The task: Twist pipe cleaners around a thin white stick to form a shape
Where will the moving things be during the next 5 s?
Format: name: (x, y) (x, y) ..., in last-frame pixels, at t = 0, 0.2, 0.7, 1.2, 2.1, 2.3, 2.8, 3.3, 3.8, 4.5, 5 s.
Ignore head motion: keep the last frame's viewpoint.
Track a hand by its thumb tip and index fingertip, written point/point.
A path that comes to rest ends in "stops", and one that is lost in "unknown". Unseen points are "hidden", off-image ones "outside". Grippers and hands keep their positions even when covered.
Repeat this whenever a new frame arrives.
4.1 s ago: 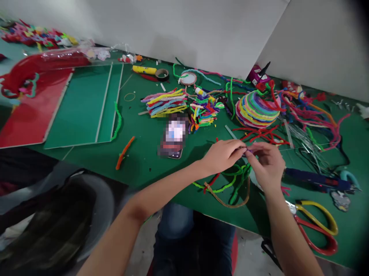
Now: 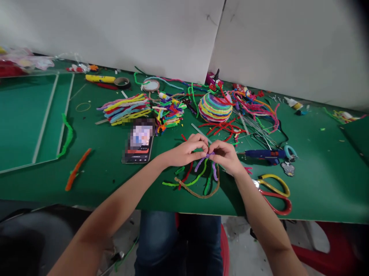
purple pipe cleaner: (209, 156) (209, 153) (205, 147) (205, 147) (207, 146) (206, 145) (207, 141) (202, 144) (202, 140) (206, 144) (187, 116)
red pipe cleaner: (190, 169) (190, 169) (190, 169) (190, 169) (190, 169) (190, 169) (190, 169) (190, 169) (190, 169) (190, 169) (191, 155)
left hand: (208, 154)/(205, 156) (208, 151)/(204, 155) (203, 147)/(202, 149) (202, 153)/(200, 155) (202, 146)/(202, 146) (204, 146)/(201, 146) (203, 148)/(202, 147) (199, 145)/(201, 145) (197, 137)/(197, 139) (200, 140)/(198, 143) (183, 123)/(183, 124)
right hand: (207, 156)/(209, 154) (208, 150)/(211, 149) (206, 147)/(207, 144) (208, 157)/(204, 148) (216, 138)/(212, 143) (216, 135)/(210, 138) (205, 145)/(207, 140) (208, 148)/(200, 148) (211, 143)/(208, 140) (212, 145)/(209, 145) (191, 152)/(199, 155)

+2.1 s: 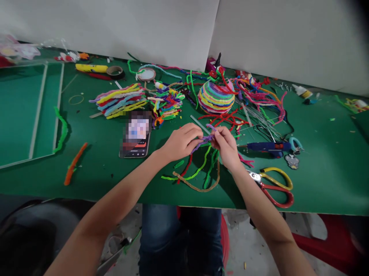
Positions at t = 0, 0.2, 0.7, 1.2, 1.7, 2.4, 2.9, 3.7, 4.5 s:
purple pipe cleaner: (206, 140) (206, 138) (207, 134) (202, 137) (202, 132) (206, 137) (186, 107) stops
tan pipe cleaner: (200, 190) (200, 190) (200, 190) (200, 190) (200, 190) (200, 190) (200, 190) (200, 190) (208, 127)
thin white stick: (202, 127) (202, 127) (202, 127) (202, 127) (202, 127) (202, 127) (202, 127) (202, 127) (214, 140)
red pipe cleaner: (189, 163) (189, 163) (189, 163) (189, 163) (189, 163) (189, 163) (189, 149) hidden (211, 150)
left hand: (201, 139)/(201, 139) (203, 139)/(201, 140) (202, 141)/(201, 141) (199, 138)/(200, 138) (196, 130)/(196, 132) (199, 133)/(197, 136) (181, 115)/(181, 116) (196, 155)/(192, 155) (196, 128)/(201, 124)
right hand: (216, 131)/(212, 136) (216, 128)/(210, 131) (205, 138)/(207, 133) (207, 142)/(200, 141) (211, 136)/(207, 133) (211, 138)/(209, 138) (191, 145)/(199, 149) unknown

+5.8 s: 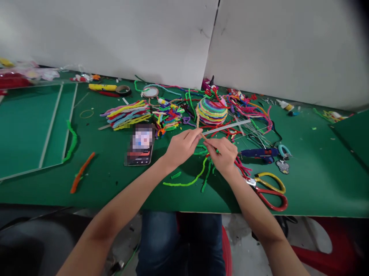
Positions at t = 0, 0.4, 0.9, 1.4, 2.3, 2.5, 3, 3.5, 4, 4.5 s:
tan pipe cleaner: (201, 135) (200, 137) (202, 135) (202, 143) (205, 141) (206, 141) (202, 140) (203, 152) (198, 135) (199, 155)
thin white stick: (221, 128) (211, 127) (215, 125) (210, 141) (216, 141) (215, 140) (214, 135) (230, 160) (207, 126) (216, 164)
left hand: (198, 137)/(202, 131) (194, 132)/(200, 129) (199, 135)/(200, 137) (200, 147)/(199, 143) (203, 145)/(203, 143) (203, 144)/(202, 142) (200, 140)/(198, 141) (205, 152)/(201, 152) (192, 133)/(196, 129) (197, 154)/(200, 155)
right hand: (206, 144)/(204, 144) (207, 146)/(204, 145) (211, 141)/(208, 138) (208, 143)/(205, 142) (209, 140)/(207, 142) (211, 139)/(208, 141) (207, 142)/(204, 140) (206, 149)/(208, 152) (204, 145)/(199, 146) (209, 146)/(210, 149)

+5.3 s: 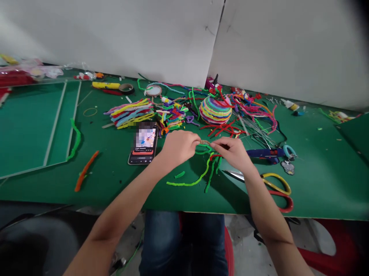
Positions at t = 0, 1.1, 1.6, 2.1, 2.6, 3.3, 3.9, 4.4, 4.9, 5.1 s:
tan pipe cleaner: (205, 143) (213, 134) (214, 138) (210, 140) (209, 136) (210, 142) (207, 141) (209, 143) stops
thin white stick: hidden (227, 130) (229, 130) (227, 132) (214, 129) (211, 127) (209, 129) (225, 140) (207, 155) (211, 149)
left hand: (198, 142)/(202, 143) (209, 137)/(209, 134) (211, 141)/(210, 135) (209, 142)/(210, 140) (210, 141)/(213, 138) (213, 146)/(212, 143) (208, 145)/(209, 142) (207, 144)/(211, 144) (206, 149)/(208, 148) (209, 140)/(208, 138)
right hand: (211, 145)/(211, 149) (221, 134)/(218, 138) (218, 135)/(212, 135) (212, 140)/(211, 140) (215, 139)/(211, 136) (213, 144)/(210, 142) (209, 141)/(210, 146) (211, 140)/(213, 148) (212, 139)/(214, 149) (215, 138)/(217, 146)

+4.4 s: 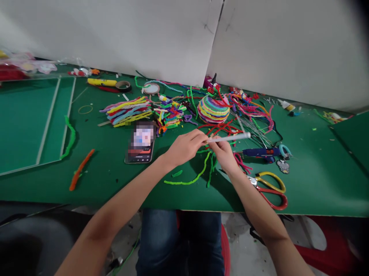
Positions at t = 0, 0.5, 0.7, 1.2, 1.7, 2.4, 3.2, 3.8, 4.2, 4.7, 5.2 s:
tan pipe cleaner: (206, 142) (208, 142) (209, 142) (211, 144) (208, 134) (211, 156) (205, 132) (206, 143) (205, 147) (206, 140) (205, 140)
thin white stick: (222, 139) (204, 154) (209, 148) (212, 139) (204, 141) (203, 163) (210, 158) stops
left hand: (204, 143)/(209, 143) (203, 148)/(205, 146) (206, 139)/(206, 137) (212, 146)/(211, 146) (206, 134)/(203, 135) (214, 153)/(210, 159) (200, 133)/(200, 132) (204, 146)/(209, 140) (203, 150)/(202, 145) (201, 142)/(197, 138) (201, 140)/(198, 138)
right hand: (208, 139)/(210, 147) (209, 138)/(211, 148) (213, 137)/(215, 145) (216, 138)/(212, 146) (216, 136)/(215, 136) (216, 134)/(215, 140) (204, 141)/(212, 130) (213, 136)/(212, 139) (211, 137)/(211, 139) (212, 137)/(211, 138) (208, 143)/(208, 144)

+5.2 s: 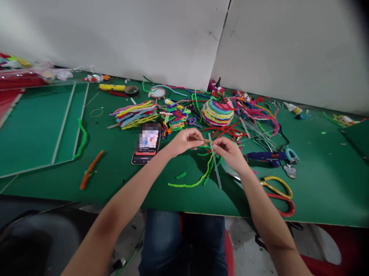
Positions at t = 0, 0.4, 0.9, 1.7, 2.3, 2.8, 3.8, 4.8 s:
left hand: (205, 143)/(202, 141) (207, 148)/(204, 146) (209, 146)/(204, 145) (211, 147)/(205, 146) (210, 149)/(204, 148) (213, 149)/(206, 148) (211, 144)/(208, 145) (202, 145)/(201, 147)

